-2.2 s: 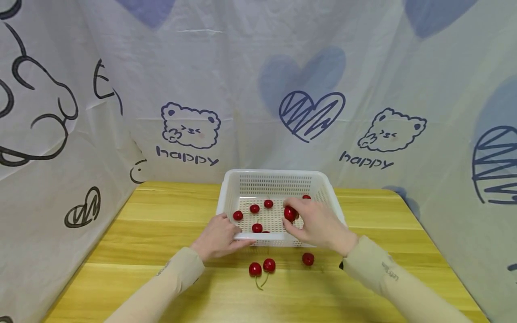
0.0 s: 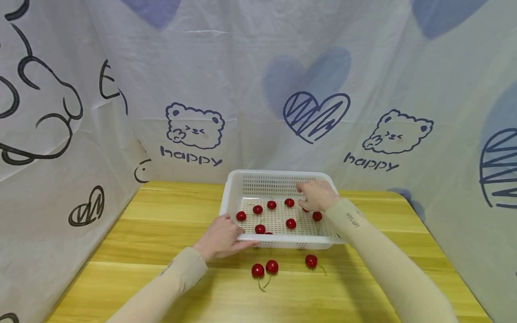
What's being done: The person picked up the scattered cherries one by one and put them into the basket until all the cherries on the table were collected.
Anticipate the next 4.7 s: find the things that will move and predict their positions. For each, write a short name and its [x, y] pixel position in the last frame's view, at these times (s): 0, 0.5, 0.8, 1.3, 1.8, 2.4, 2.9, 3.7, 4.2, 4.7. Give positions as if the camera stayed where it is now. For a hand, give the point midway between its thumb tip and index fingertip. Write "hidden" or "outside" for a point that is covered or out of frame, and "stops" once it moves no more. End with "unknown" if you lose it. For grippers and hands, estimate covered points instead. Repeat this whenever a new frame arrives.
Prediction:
red cherry: [311, 261] [311, 261] [311, 261] [311, 261] [311, 261] [311, 261] [311, 261] [311, 261] [307, 268] [307, 275]
right hand: [295, 195] [293, 194] [287, 193] [279, 202] [276, 227] [289, 260] [299, 273] [297, 271] [296, 277] [303, 281]

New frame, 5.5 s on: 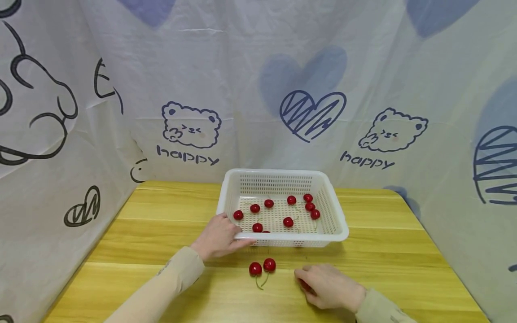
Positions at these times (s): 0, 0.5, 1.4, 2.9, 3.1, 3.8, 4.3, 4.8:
red cherry: [305, 285] [304, 277] [303, 235] [299, 187] [299, 189] [299, 192] [297, 220] [297, 220]
right hand: [299, 283] [298, 276] [293, 237] [293, 192] [294, 193] [295, 199] [296, 200] [289, 200]

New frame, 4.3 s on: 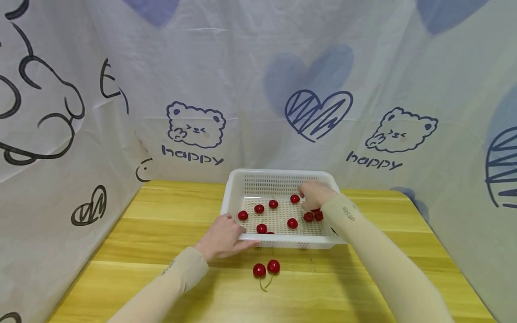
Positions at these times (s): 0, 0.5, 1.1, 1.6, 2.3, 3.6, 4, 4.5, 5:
right hand: [301, 201] [294, 201] [280, 199] [268, 208] [259, 235] [268, 276] [266, 272] [268, 275] [274, 279]

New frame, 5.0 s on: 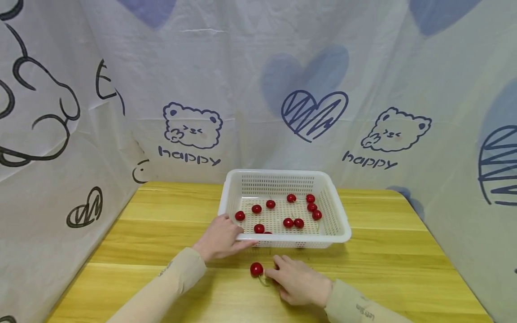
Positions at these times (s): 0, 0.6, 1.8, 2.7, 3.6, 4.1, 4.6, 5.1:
red cherry: [275, 275] [281, 286] [289, 262] [307, 221] [318, 209] [313, 190] [310, 184] [311, 186]
right hand: [272, 278] [279, 284] [285, 264] [297, 222] [307, 209] [304, 191] [302, 184] [304, 188]

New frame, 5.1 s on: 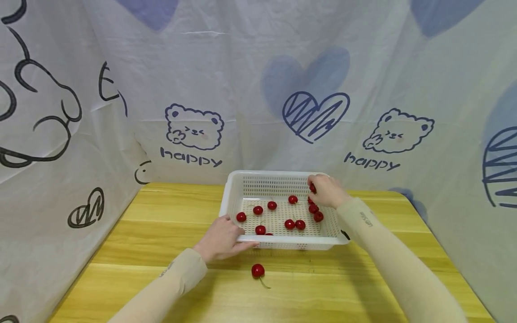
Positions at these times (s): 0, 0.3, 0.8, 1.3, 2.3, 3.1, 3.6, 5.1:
red cherry: [313, 188] [313, 189] [310, 217] stops
red cherry: [258, 271] [258, 271] [258, 271] [258, 271] [258, 271] [258, 271] [258, 271] [263, 288]
right hand: [306, 190] [306, 191] [304, 190] [293, 190] [271, 210] [257, 245] [249, 258] [259, 286]

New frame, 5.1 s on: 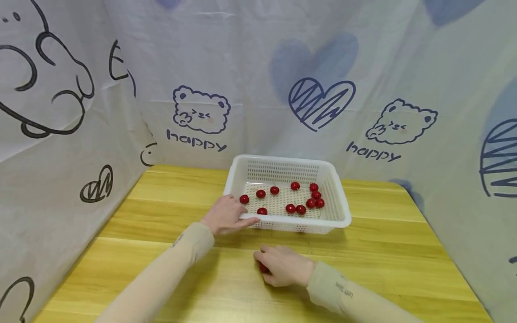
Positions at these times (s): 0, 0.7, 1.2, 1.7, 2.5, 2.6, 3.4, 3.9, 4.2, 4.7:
red cherry: [263, 267] [270, 254] [285, 228] [296, 200] [309, 184] [310, 182] [309, 184] [306, 188] [287, 197] [287, 197]
right hand: [260, 265] [264, 255] [274, 231] [284, 204] [300, 186] [302, 184] [303, 187] stops

